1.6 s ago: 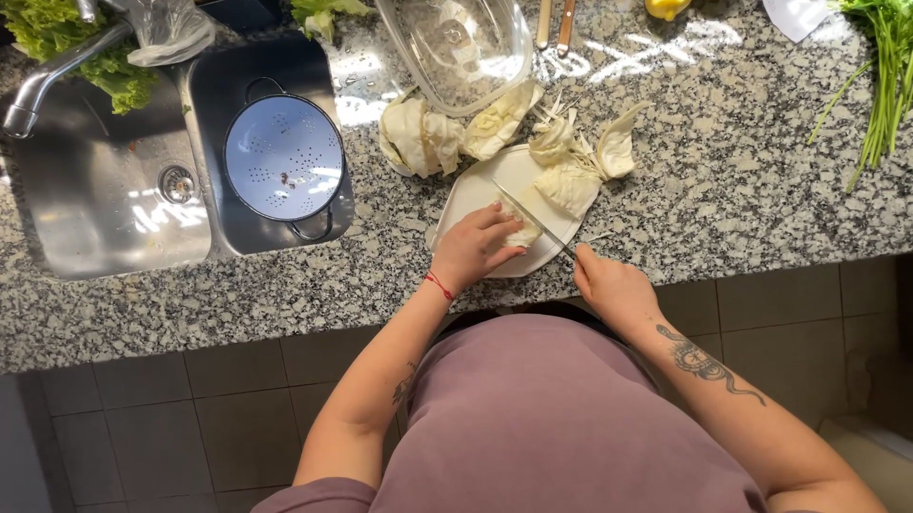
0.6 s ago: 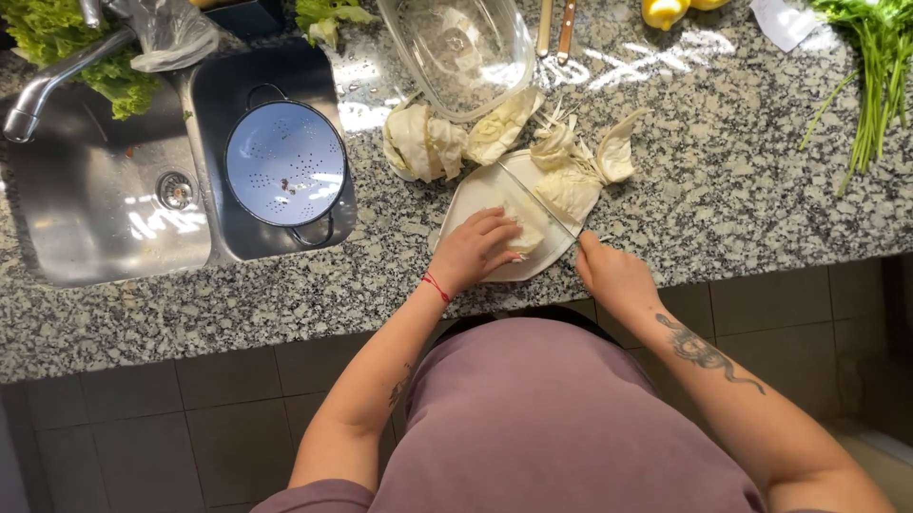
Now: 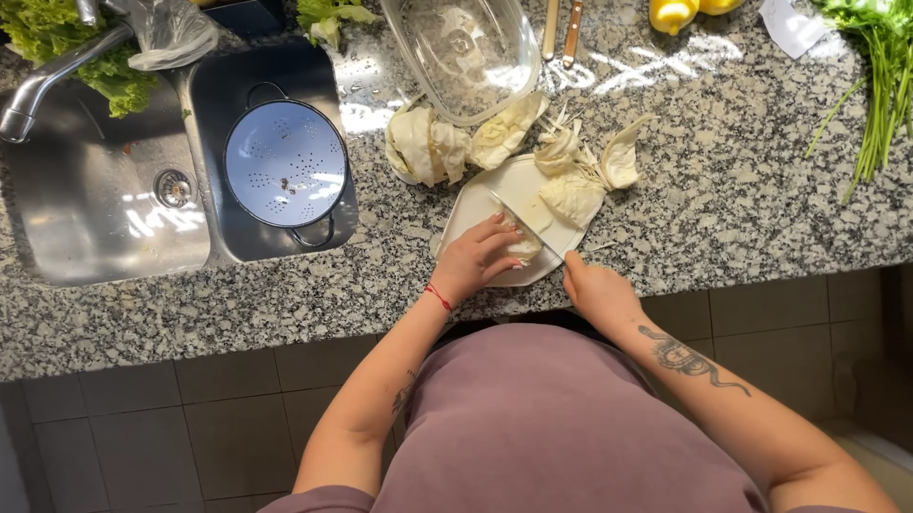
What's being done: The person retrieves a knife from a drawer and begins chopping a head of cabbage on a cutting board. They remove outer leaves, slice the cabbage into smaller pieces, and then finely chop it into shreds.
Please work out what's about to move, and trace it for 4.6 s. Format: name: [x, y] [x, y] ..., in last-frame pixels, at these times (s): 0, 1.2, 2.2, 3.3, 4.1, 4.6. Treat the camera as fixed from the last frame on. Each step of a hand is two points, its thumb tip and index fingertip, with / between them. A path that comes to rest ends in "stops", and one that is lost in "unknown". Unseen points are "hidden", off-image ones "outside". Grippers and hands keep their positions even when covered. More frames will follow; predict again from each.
black-handled chef's knife: [545, 247] [548, 237] [576, 212] [609, 218] stops
left hand: [523, 265]/[521, 238] [512, 280]/[523, 244] [479, 281]/[482, 270] [510, 317]/[512, 310] [651, 352]/[641, 341] [578, 284]/[573, 258]
right hand: [565, 271]/[574, 277] [563, 266]/[571, 269] [608, 254]/[596, 244] [606, 295]/[601, 262] [726, 306]/[731, 271] [724, 290]/[720, 269]

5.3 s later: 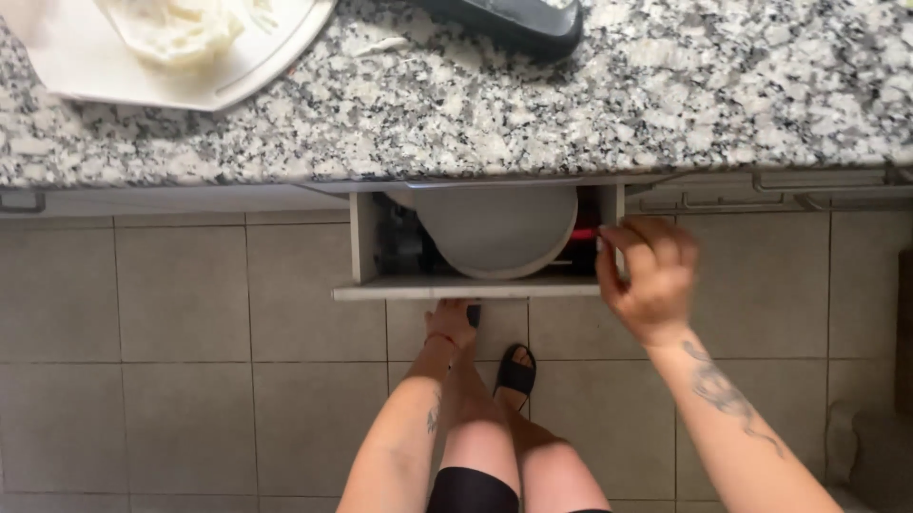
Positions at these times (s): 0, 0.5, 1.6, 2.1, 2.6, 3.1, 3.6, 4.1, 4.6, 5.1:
black-handled chef's knife: [449, 7] [449, 7] [449, 7] [449, 7] [449, 7] outside outside stops
white cutting board: [171, 29] [171, 29] [171, 29] [171, 29] [171, 29] [171, 29] [171, 29] outside outside outside
round grey mat: [496, 228] [490, 259] outside hidden hidden hidden hidden outside outside [89, 47]
white kitchen drawer: [482, 256] [483, 313] [483, 313] [483, 313] hidden hidden hidden hidden hidden hidden
left hand: [468, 326]/[471, 299] [449, 385]/[456, 372] outside unknown
right hand: [607, 241]/[607, 231] [515, 291]/[557, 286] outside unknown

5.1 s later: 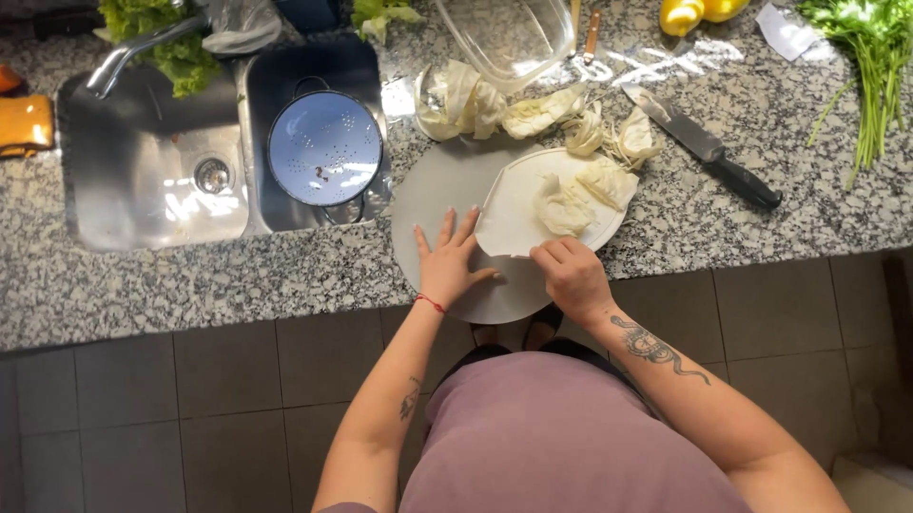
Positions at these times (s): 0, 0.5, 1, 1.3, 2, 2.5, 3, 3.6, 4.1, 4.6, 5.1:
black-handled chef's knife: [705, 147] [705, 147] [705, 147] [705, 147] [705, 147] [705, 147] [705, 147] [705, 147] [705, 147] [702, 141] [719, 162]
white cutting board: [552, 204] [542, 202] [505, 196] stops
round grey mat: [485, 228] [505, 198] [511, 191] stops
large bundle of cabbage leaves: [459, 101] [487, 66] [487, 66] [487, 66] [486, 60] [465, 49] [697, 55] [778, 100] stops
long cabbage leaf: [544, 111] [544, 111] [544, 111] [563, 78] hidden hidden hidden hidden hidden hidden hidden
cabbage wedge: [564, 209] [564, 209] [564, 209] [564, 209] [564, 209] [564, 209] [564, 209] [564, 209] [564, 209] [564, 209] [483, 199]
small curled cabbage piece: [583, 133] [583, 133] [583, 133] [583, 133] [583, 133] [583, 133] [583, 133] [583, 133] [592, 113] stops
left hand: [495, 276]/[487, 224] [440, 202]/[445, 189] [408, 193]/[420, 173] [431, 100]/[399, 108] [482, 0]/[447, 2] [488, 20]/outside [758, 22]/[684, 5] [833, 58]/[797, 30] [598, 126]/[609, 84] [520, 138]/[518, 120] [472, 178]/[482, 167]
right hand: [546, 254]/[537, 257] [530, 252]/[518, 259] [475, 237]/[480, 230] [542, 125]/[543, 90] [520, 56]/[517, 52] [486, 25]/[503, 17] [753, 31]/outside [876, 48]/[899, 36] [659, 134]/[650, 130] [731, 169]/[751, 140] [728, 196]/[744, 182]

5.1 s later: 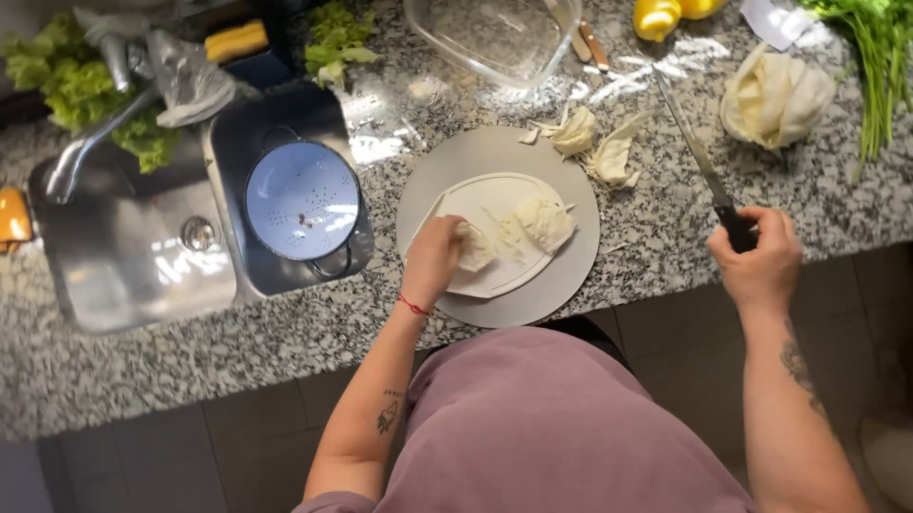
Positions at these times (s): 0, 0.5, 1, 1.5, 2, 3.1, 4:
black-handled chef's knife: [715, 185] [627, 254] [608, 239] [556, 259] [554, 254] [520, 219] [542, 248]
cabbage wedge: [471, 249] [447, 233] stops
flat cabbage chunk: [544, 222] [551, 227] [512, 232] stops
left hand: [455, 240]/[464, 225] [550, 259]/[562, 207] [509, 274]/[522, 212] [506, 245]/[515, 239] [507, 248]/[514, 230] stops
right hand: [726, 232]/[742, 217] [624, 278]/[640, 273] [630, 289]/[634, 267] [579, 298]/[580, 280] [576, 284]/[580, 276] [535, 248]/[543, 247] [559, 284]/[565, 285]

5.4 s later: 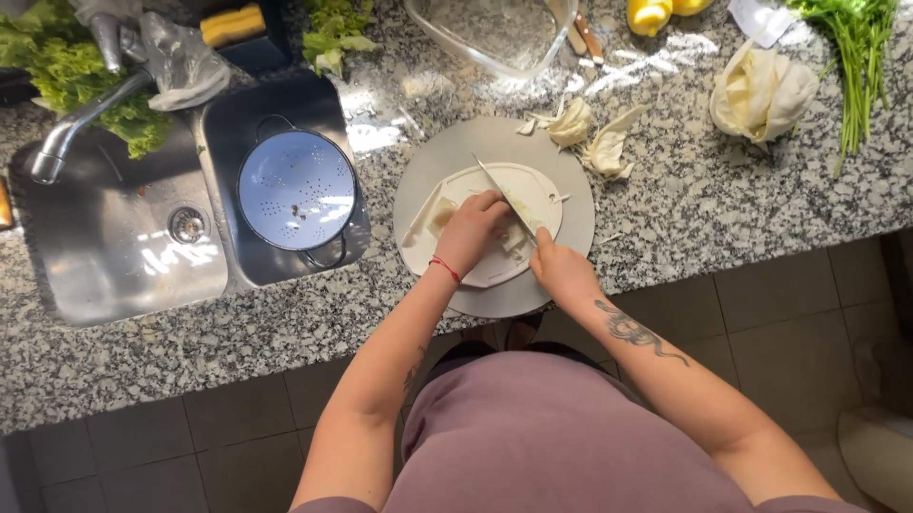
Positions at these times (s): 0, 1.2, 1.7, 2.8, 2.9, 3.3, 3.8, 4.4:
black-handled chef's knife: [526, 218] [530, 240] [528, 232] [503, 212] [496, 201] [515, 227] [519, 232] [491, 203]
flat cabbage chunk: [509, 229] [510, 229] [515, 227] [516, 210] stops
right hand: [536, 254]/[541, 251] [543, 270]/[550, 264] [541, 259]/[547, 255] [517, 244]/[522, 235] [512, 237]/[521, 230] [532, 262]/[537, 257] [534, 265]/[542, 261] [508, 238]/[514, 231]

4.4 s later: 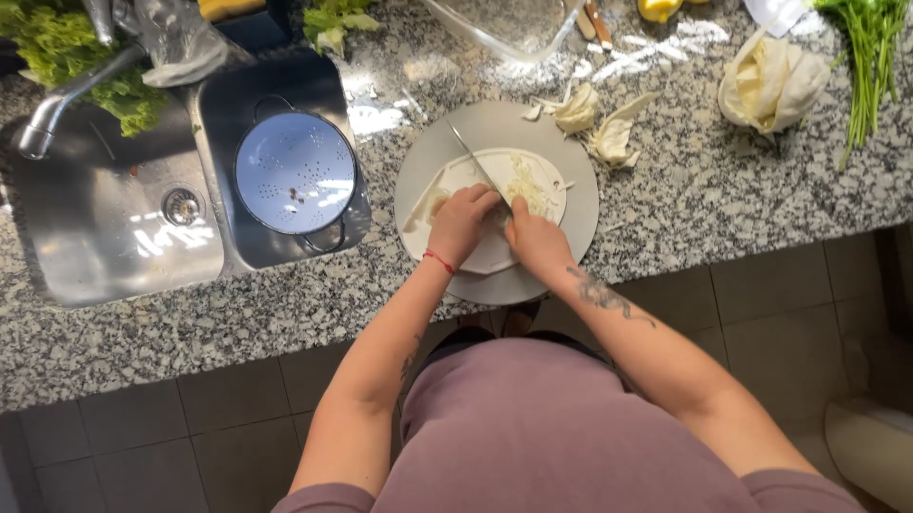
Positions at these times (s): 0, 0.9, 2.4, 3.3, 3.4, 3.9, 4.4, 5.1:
black-handled chef's knife: [495, 188] [514, 201] [494, 196] [495, 207] [505, 207] [505, 218] [521, 215] [487, 199]
left hand: [495, 209]/[497, 207] [495, 207]/[497, 207] [491, 207]/[489, 210] [481, 204]/[492, 210] stops
right hand: [511, 224]/[518, 217] [529, 239]/[536, 233] [508, 231]/[516, 225] [509, 239]/[516, 225] [518, 235]/[527, 222] [519, 253]/[525, 252] [533, 248]/[541, 246] [501, 237]/[510, 230]

